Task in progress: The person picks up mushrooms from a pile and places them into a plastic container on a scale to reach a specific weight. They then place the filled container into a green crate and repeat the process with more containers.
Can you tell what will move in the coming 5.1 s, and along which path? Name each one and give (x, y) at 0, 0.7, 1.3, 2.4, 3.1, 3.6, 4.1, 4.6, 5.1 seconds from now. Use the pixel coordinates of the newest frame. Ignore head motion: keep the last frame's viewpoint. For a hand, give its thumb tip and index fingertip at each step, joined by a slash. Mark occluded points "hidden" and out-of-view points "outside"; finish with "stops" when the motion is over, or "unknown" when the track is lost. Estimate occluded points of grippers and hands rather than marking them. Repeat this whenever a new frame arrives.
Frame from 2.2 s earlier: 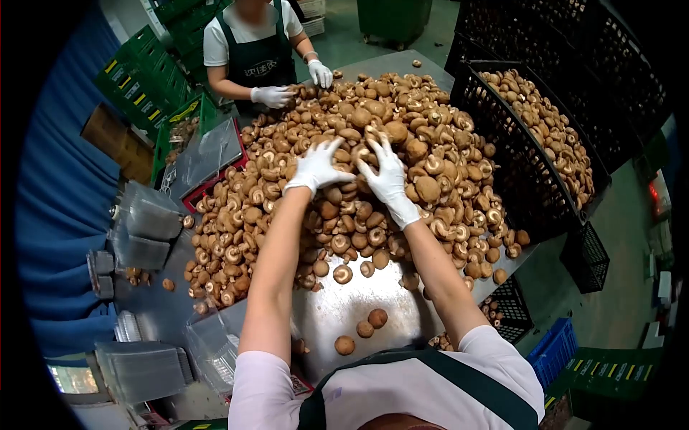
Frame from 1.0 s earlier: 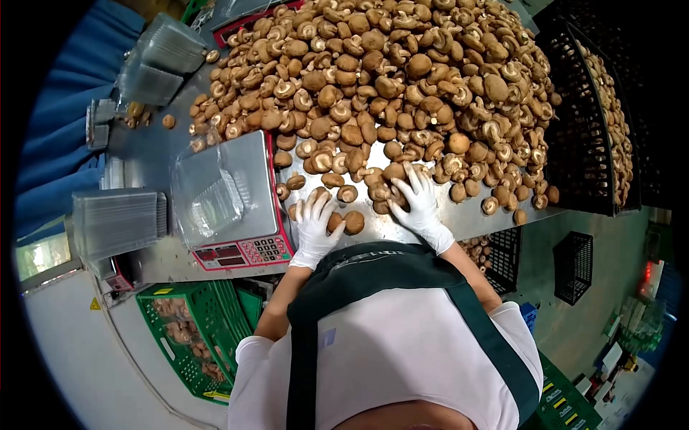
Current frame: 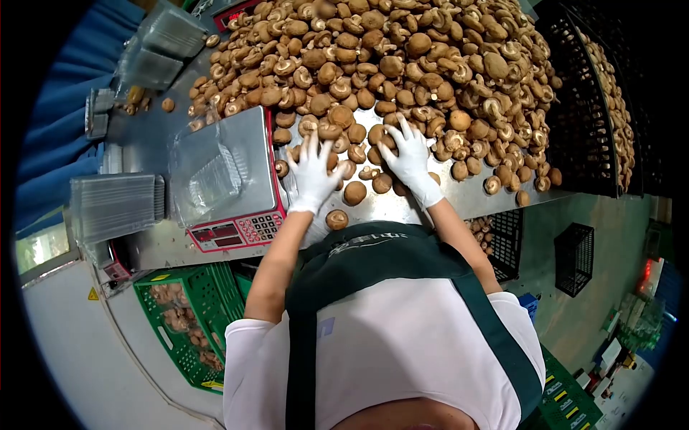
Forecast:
handful of brown mushrooms: hidden (357, 171) (357, 171) (352, 154) (327, 142) (195, 180) (208, 186) stops
small brown mushroom: hidden hidden hidden hidden hidden hidden (329, 189) (322, 176) (455, 225)
left hand: (343, 164)/(330, 140) (321, 194)/(313, 173) (341, 228)/(320, 186) (354, 179)/(334, 127) (317, 164)/(311, 122) (201, 205)/(177, 167) (167, 203)/(155, 187) unknown
right hand: (381, 145)/(388, 127) (371, 187)/(372, 175) (438, 213)/(450, 183) (360, 175)/(355, 130) (324, 170)/(315, 119) (200, 197)/(189, 156) (321, 198)/(334, 162) (319, 182)/(332, 164) (449, 229)/(462, 215)

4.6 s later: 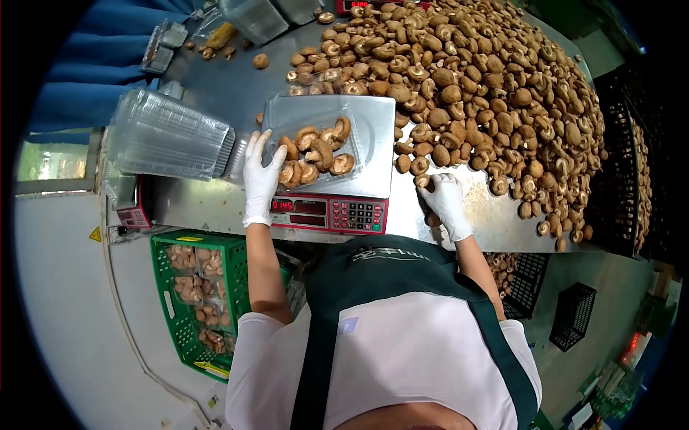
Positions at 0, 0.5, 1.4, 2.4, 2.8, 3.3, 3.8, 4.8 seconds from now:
clear plastic clamshell container: (314, 148) (314, 148) (314, 148) (314, 148) (313, 145) (315, 150) (323, 146) (269, 234)
handful of brown mushrooms: (314, 154) (314, 154) (314, 154) (314, 154) (314, 154) (314, 154) (319, 152) (260, 247)
small brown mushroom: (424, 183) (519, 253) hidden hidden hidden hidden hidden hidden
round brown mushroom: hidden (432, 199) (435, 184) (311, 134) (311, 134) (311, 134) (319, 134) (269, 241)
right hand: (420, 188)/(434, 176) (515, 255)/(524, 247) (430, 198)/(430, 164) (426, 166)/(423, 151) (429, 206)/(431, 186) (393, 167)/(396, 153) (367, 172)/(369, 165) (300, 260)/(291, 251)

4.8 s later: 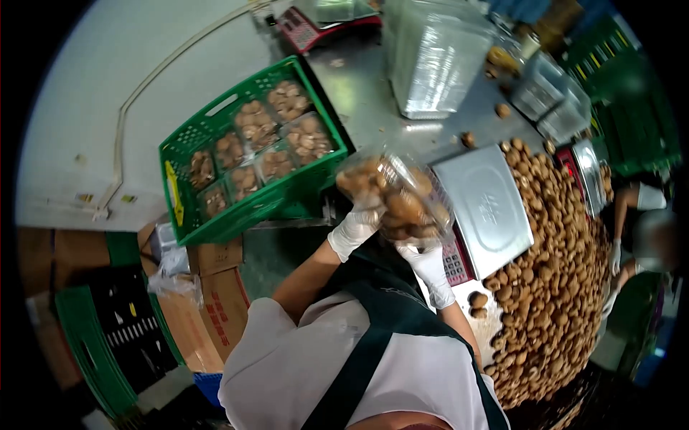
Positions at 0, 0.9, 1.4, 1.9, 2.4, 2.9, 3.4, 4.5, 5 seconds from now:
clear plastic clamshell container: (394, 197) (229, 147) hidden hidden hidden hidden hidden hidden hidden
clear plastic clamshell container: hidden hidden hidden (432, 4) outside (495, 210) (490, 214) stops
handful of brown mushrooms: (392, 199) (229, 146) hidden hidden hidden hidden hidden hidden hidden
left hand: (365, 212)/(376, 184) (234, 138)/(214, 136) (426, 30)/(428, 9) outside/(419, 3) outside (469, 205)/(472, 204) (508, 307)/(530, 288) (466, 319)/(497, 292) (470, 309)/(500, 286)
right hand: (410, 246)/(408, 232) (416, 254)/(414, 251) (431, 261)/(431, 258) (441, 295)/(441, 291) (455, 322)/(453, 318) (499, 330)/(501, 328) (517, 299)/(528, 298) (475, 333)/(503, 328) (482, 329)/(510, 306)

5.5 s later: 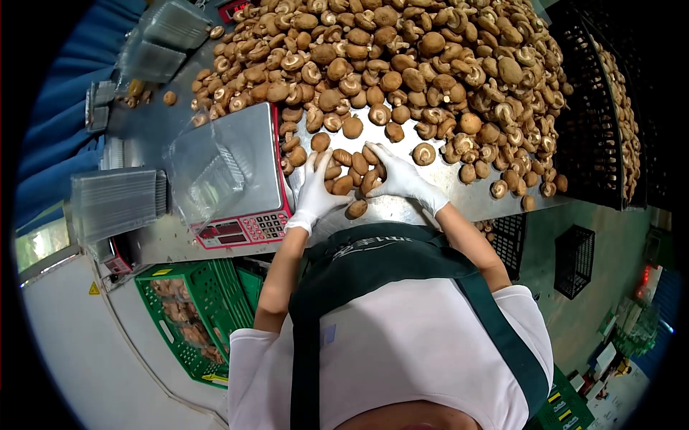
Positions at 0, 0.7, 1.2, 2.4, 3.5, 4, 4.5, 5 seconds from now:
clear plastic clamshell container: (213, 180) (213, 180) (213, 180) (201, 187) (164, 207) (204, 182) (225, 164) (223, 169)
handful of brown mushrooms: (353, 172) (352, 169) (312, 161) (222, 190) (237, 173) stops
large brown mushroom: hidden hidden hidden (212, 155) (169, 198) (298, 167) hidden hidden
left hand: (349, 201)/(332, 151) (350, 194)/(334, 152) (310, 191)/(281, 142) (201, 179)/(197, 171) (164, 190)/(159, 188) (206, 196)/(191, 169) (246, 175)/(238, 148) (204, 180)/(200, 164)
right hand: (371, 196)/(367, 144) (364, 197)/(362, 141) (325, 199)/(318, 128) (209, 170)/(213, 145) (171, 214)/(171, 177) (298, 186)/(306, 157) (444, 200)/(456, 194) (409, 84)/(402, 70)

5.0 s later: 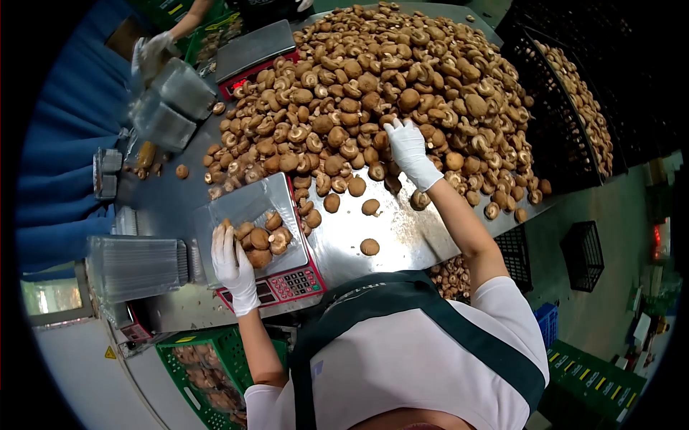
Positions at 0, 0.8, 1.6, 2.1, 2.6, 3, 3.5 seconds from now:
large brown mushroom: (392, 126) (334, 170) (250, 218) stops
round brown mushroom: (369, 247) (369, 247) (369, 247) (369, 247) (363, 248) (317, 217) (265, 233)
left hand: (237, 242)/(234, 226) (235, 256)/(228, 240) (193, 251)/(189, 241) (193, 211)/(192, 204) (222, 228)/(210, 217) (215, 234)/(205, 224) (201, 237)/(193, 228)
right hand: (397, 140)/(389, 128) (346, 161)/(334, 165) (302, 200)/(298, 178) (329, 201)/(330, 184) (368, 256)/(365, 241) (318, 233)/(316, 209) (305, 225)/(296, 201)

